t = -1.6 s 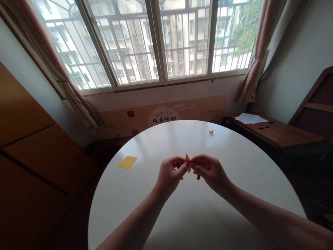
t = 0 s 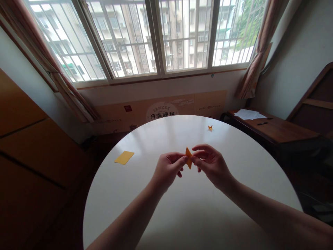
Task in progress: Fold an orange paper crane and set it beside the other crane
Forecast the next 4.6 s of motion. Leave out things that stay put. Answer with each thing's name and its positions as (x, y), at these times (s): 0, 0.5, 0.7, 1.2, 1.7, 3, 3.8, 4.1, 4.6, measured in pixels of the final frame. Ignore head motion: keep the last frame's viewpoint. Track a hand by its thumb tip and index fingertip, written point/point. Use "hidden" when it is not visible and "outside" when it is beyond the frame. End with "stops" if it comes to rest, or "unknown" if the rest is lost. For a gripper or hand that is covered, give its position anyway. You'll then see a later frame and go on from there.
partly folded orange paper: (189, 158) (186, 157) (187, 157) (186, 159) (189, 157) (190, 164) (187, 159) (189, 161) (184, 152)
left hand: (191, 157)/(191, 160) (189, 157)/(190, 160) (189, 159)/(188, 162) (189, 158)/(188, 162) (184, 151)/(187, 157) (192, 163)/(192, 166) (188, 160)/(188, 163) (190, 160)/(189, 164) (185, 151)/(185, 155)
right hand: (191, 159)/(192, 151) (188, 161)/(189, 160) (185, 165)/(186, 165) (184, 165)/(185, 168) (188, 162)/(186, 165) (192, 163)/(192, 164) (187, 167)/(187, 168) (190, 169)/(188, 169) (190, 154)/(188, 159)

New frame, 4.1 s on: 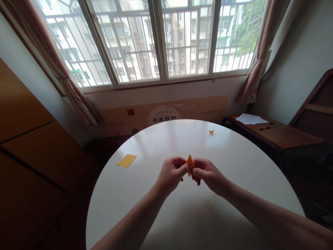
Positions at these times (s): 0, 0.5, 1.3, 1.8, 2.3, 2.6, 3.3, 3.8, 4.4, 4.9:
partly folded orange paper: (190, 165) (186, 155) (188, 164) (189, 162) (188, 166) (187, 167) (186, 166) (186, 167) (187, 166) (189, 166)
left hand: (192, 164)/(191, 167) (186, 155)/(187, 159) (192, 161)/(190, 165) (188, 160)/(188, 162) (189, 159)/(188, 162) stops
right hand: (192, 172)/(189, 173) (191, 158)/(189, 163) (189, 163)/(186, 161) (189, 159)/(191, 163) (188, 163)/(188, 166) (187, 163)/(186, 166) stops

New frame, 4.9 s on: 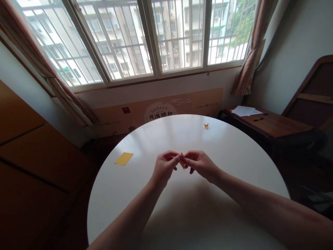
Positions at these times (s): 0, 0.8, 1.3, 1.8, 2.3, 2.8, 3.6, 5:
right hand: (180, 159)/(181, 163) (183, 153)/(183, 157) (182, 156)/(181, 157) stops

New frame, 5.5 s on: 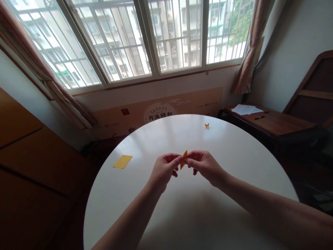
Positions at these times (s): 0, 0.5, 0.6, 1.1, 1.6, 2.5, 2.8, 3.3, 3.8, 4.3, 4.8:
partly folded orange paper: (184, 160) (186, 160) (186, 161) (184, 160) (185, 160) (184, 159) (184, 159) (185, 159) (187, 158) (186, 160) (185, 167)
left hand: (186, 157)/(185, 160) (186, 157)/(186, 162) (187, 158)/(187, 162) (185, 157)/(184, 160) (186, 158)/(186, 161) (186, 156)/(186, 159) (186, 156)/(187, 159) (185, 156)/(186, 159) (187, 160)/(187, 165) (186, 162)/(186, 167) (184, 162)/(185, 165)
right hand: (183, 160)/(181, 161) (184, 160)/(184, 162) (185, 160)/(184, 162) (184, 160)/(181, 161) (184, 160)/(183, 162) (185, 160)/(182, 160) (184, 160)/(182, 160) (184, 159)/(182, 161) (186, 159)/(185, 162) (185, 160)/(184, 163) (184, 166)/(182, 169)

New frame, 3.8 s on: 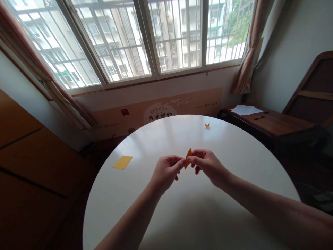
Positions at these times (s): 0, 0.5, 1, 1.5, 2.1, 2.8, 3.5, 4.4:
partly folded orange paper: (188, 158) (187, 160) (186, 167) (185, 166) (183, 156) (187, 158) stops
left hand: (188, 160)/(188, 165) (187, 162)/(187, 167) (186, 162)/(186, 165) (184, 161)/(185, 165) (185, 157)/(184, 162) (190, 161)/(188, 167) (183, 159)/(184, 161) (184, 159)/(185, 161)
right hand: (187, 159)/(186, 162) (186, 160)/(186, 163) (185, 167)/(183, 170) (185, 165)/(184, 168) (185, 158)/(183, 161) (185, 159)/(185, 160) (185, 159)/(184, 157) (185, 158)/(183, 159)

